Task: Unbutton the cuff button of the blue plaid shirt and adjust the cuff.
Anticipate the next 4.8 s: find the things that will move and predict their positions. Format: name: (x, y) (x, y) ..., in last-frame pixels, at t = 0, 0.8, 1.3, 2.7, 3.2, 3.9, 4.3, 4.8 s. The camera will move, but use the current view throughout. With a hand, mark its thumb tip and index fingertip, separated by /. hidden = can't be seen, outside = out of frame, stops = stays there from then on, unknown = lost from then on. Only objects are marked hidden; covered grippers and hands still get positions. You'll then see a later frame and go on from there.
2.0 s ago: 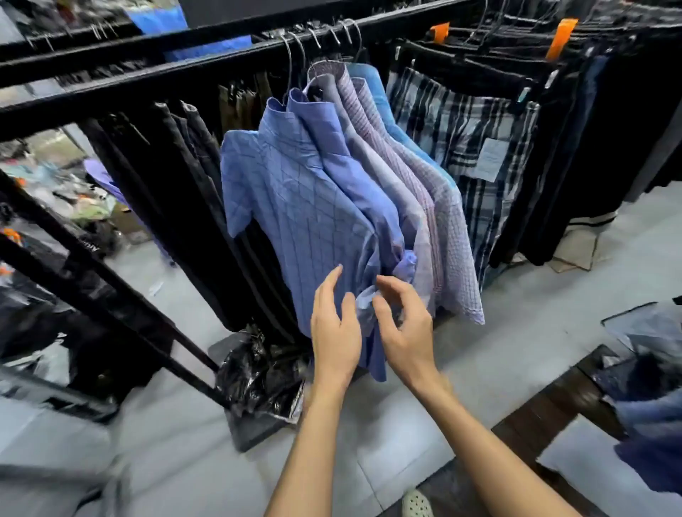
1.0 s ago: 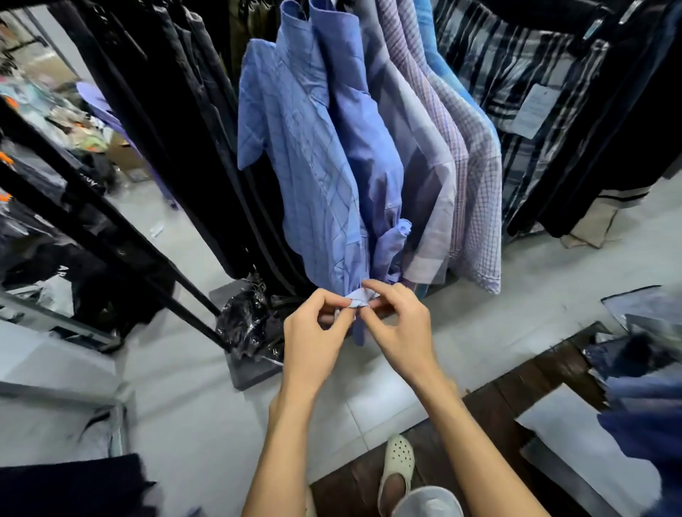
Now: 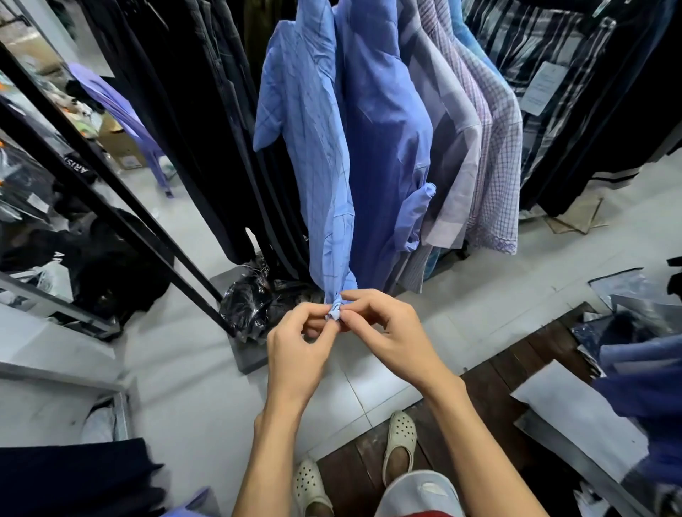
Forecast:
blue plaid shirt on hanger: (322, 171) (333, 187) (334, 208) (336, 205) (357, 192) (360, 191) (360, 195) (372, 232)
left hand: (337, 318)/(337, 311) (345, 342)/(357, 329) (326, 366)/(329, 376) (334, 364)/(340, 330) (363, 333)/(353, 302) (377, 359)/(374, 350) (357, 363)/(363, 356) (370, 331)/(357, 309)
right hand: (348, 313)/(340, 314) (373, 330)/(370, 333) (376, 351)/(376, 352) (362, 337)/(362, 334) (390, 317)/(386, 312) (382, 373)/(383, 325) (375, 364)/(394, 321) (383, 384)/(387, 388)

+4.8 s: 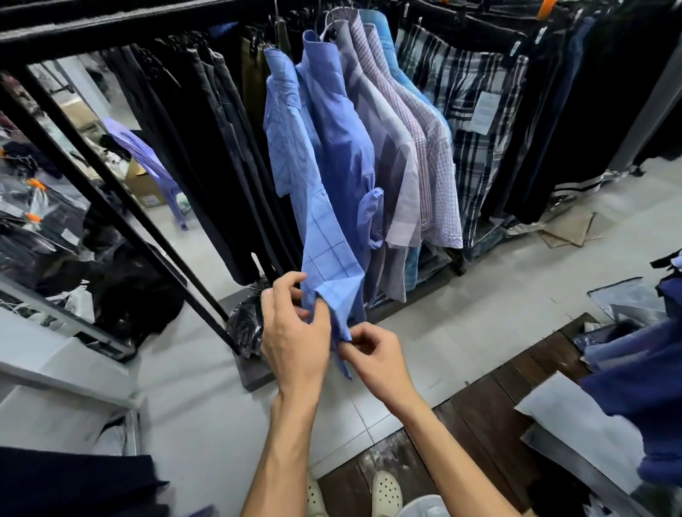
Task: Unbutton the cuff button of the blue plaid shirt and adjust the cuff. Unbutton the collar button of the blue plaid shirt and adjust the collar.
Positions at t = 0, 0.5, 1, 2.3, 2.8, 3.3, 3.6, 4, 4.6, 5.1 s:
blue plaid shirt on hanger: (318, 219) (311, 220) (305, 177) (286, 144) (259, 143) (250, 149) (246, 168) (243, 175) (237, 169) (228, 164)
left hand: (319, 295)/(306, 276) (271, 345)/(295, 323) (295, 278)/(307, 273) (254, 108)/(262, 102) (229, 110)/(236, 82) (196, 106)/(210, 94) (206, 114)/(203, 140) (216, 127)/(219, 135) (215, 127)/(210, 142) (211, 113)/(206, 123)
right hand: (337, 345)/(340, 348) (363, 340)/(362, 334) (323, 216)/(323, 193) (252, 95)/(240, 81) (239, 106)/(241, 102) (227, 115)/(233, 100) (228, 120)/(228, 120) (241, 118)/(235, 131) (223, 131)/(230, 120) (217, 115)/(224, 124)

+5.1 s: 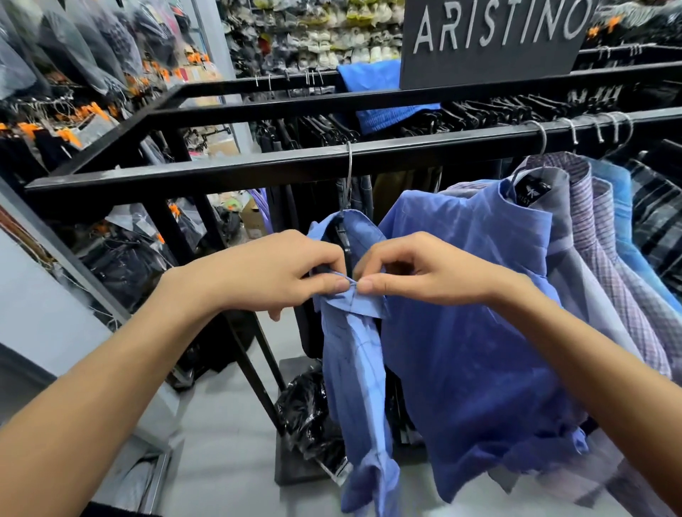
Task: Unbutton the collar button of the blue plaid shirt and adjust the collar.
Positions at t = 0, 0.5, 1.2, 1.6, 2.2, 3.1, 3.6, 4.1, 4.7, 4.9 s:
blue plaid shirt on hanger: (355, 378) (351, 383) (354, 381) (355, 386) (333, 370) (342, 366) (345, 369) (353, 375) (336, 362) (342, 364)
left hand: (349, 278)/(338, 288) (323, 287)/(321, 282) (335, 294)/(341, 293) (292, 272)/(304, 270) (287, 287)/(289, 288) (285, 278)/(283, 284) (295, 251)/(306, 259) (326, 251)/(307, 250) (319, 218)/(308, 221) (323, 220)/(334, 203)
right hand: (357, 284)/(361, 291) (358, 298)/(370, 305) (377, 315)/(386, 310) (376, 319)/(379, 302) (343, 222)/(329, 189) (331, 203)/(340, 214) (337, 220)/(343, 232) (359, 235)/(345, 216) (347, 239)/(324, 214) (352, 258)/(341, 220)

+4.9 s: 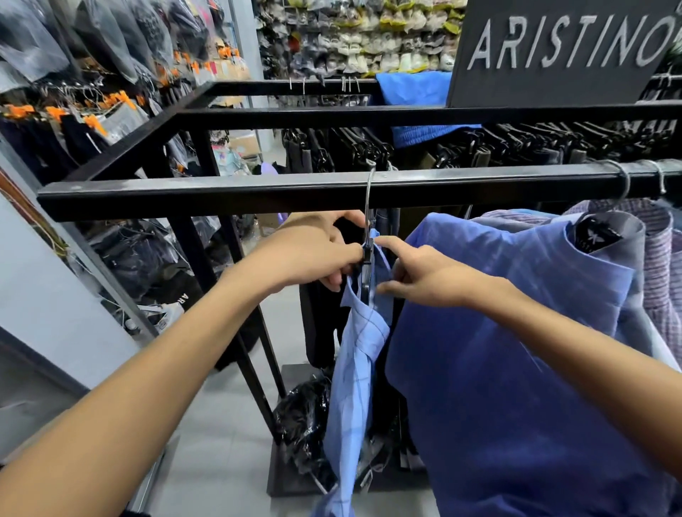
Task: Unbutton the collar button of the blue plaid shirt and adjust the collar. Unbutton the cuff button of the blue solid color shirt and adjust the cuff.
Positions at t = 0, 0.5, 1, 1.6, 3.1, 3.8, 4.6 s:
blue plaid shirt on hanger: (352, 389) (363, 394) (365, 395) (278, 399) (199, 414) stops
solid blue shirt on hanger: (511, 378) (511, 378) (511, 378) (511, 378) (511, 378) (511, 378) (500, 354)
left hand: (355, 248)/(369, 229) (392, 264)/(361, 268) (355, 259)/(340, 269) (204, 263)/(201, 258) (323, 334)/(338, 323) (615, 422)/(619, 406) outside
right hand: (379, 286)/(370, 242) (384, 325)/(398, 320) (376, 263)/(375, 262) (202, 253)/(201, 250) (343, 312)/(327, 266) (644, 380)/(622, 341) outside

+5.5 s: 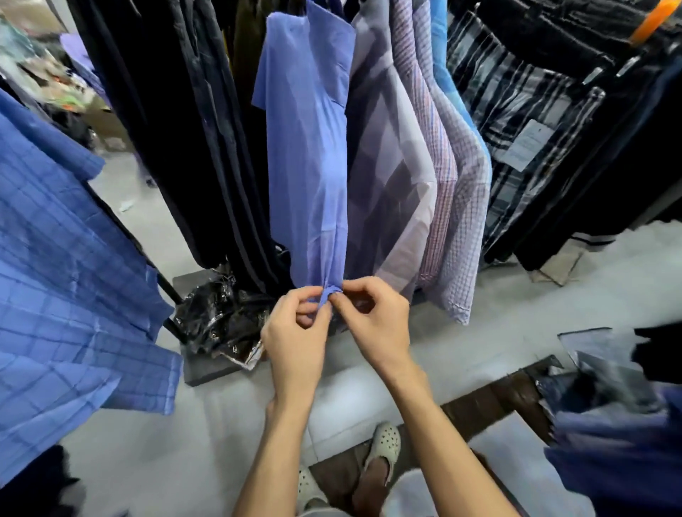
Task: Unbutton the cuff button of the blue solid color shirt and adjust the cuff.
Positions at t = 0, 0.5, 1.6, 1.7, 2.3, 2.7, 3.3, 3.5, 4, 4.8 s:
solid blue shirt on hanger: (311, 165) (312, 174) (322, 189) (324, 187) (313, 180) (312, 185) (314, 173) (316, 169) (313, 164) (323, 178)
left hand: (327, 303)/(325, 291) (333, 331)/(326, 332) (351, 352)/(355, 344) (354, 350)/(353, 351) (345, 352)/(338, 349) (345, 358)/(334, 361) (313, 318)/(305, 326) (297, 305)/(297, 326) (302, 297)/(316, 298) (321, 324)/(321, 326)
right hand: (335, 294)/(340, 290) (337, 326)/(333, 314) (368, 340)/(372, 340) (374, 339)/(379, 340) (366, 342)/(363, 333) (360, 355)/(364, 351) (326, 334)/(335, 329) (306, 327)/(319, 318) (320, 315)/(312, 312) (355, 308)/(359, 276)

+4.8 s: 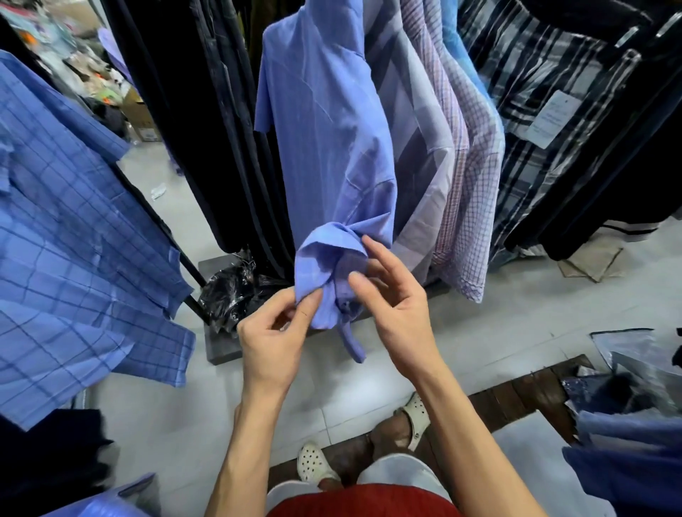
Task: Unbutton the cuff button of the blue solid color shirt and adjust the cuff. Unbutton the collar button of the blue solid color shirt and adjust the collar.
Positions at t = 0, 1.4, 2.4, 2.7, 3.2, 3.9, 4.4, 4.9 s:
solid blue shirt on hanger: (330, 155) (329, 145) (351, 103) (344, 100) (338, 101) (286, 105) (286, 102) (288, 122)
left hand: (317, 293)/(317, 295) (346, 296)/(349, 281) (350, 103)/(348, 89) (348, 91)/(349, 76) (319, 62)/(323, 58) (284, 22)/outside (260, 20)/(253, 7) (232, 20)/(247, 10)
right hand: (352, 279)/(356, 247) (363, 313)/(355, 286) (366, 83)/(364, 45) (345, 36)/outside (312, 43)/(296, 21) (287, 52)/(290, 14) (294, 44)/(290, 25) (293, 82)/(285, 61)

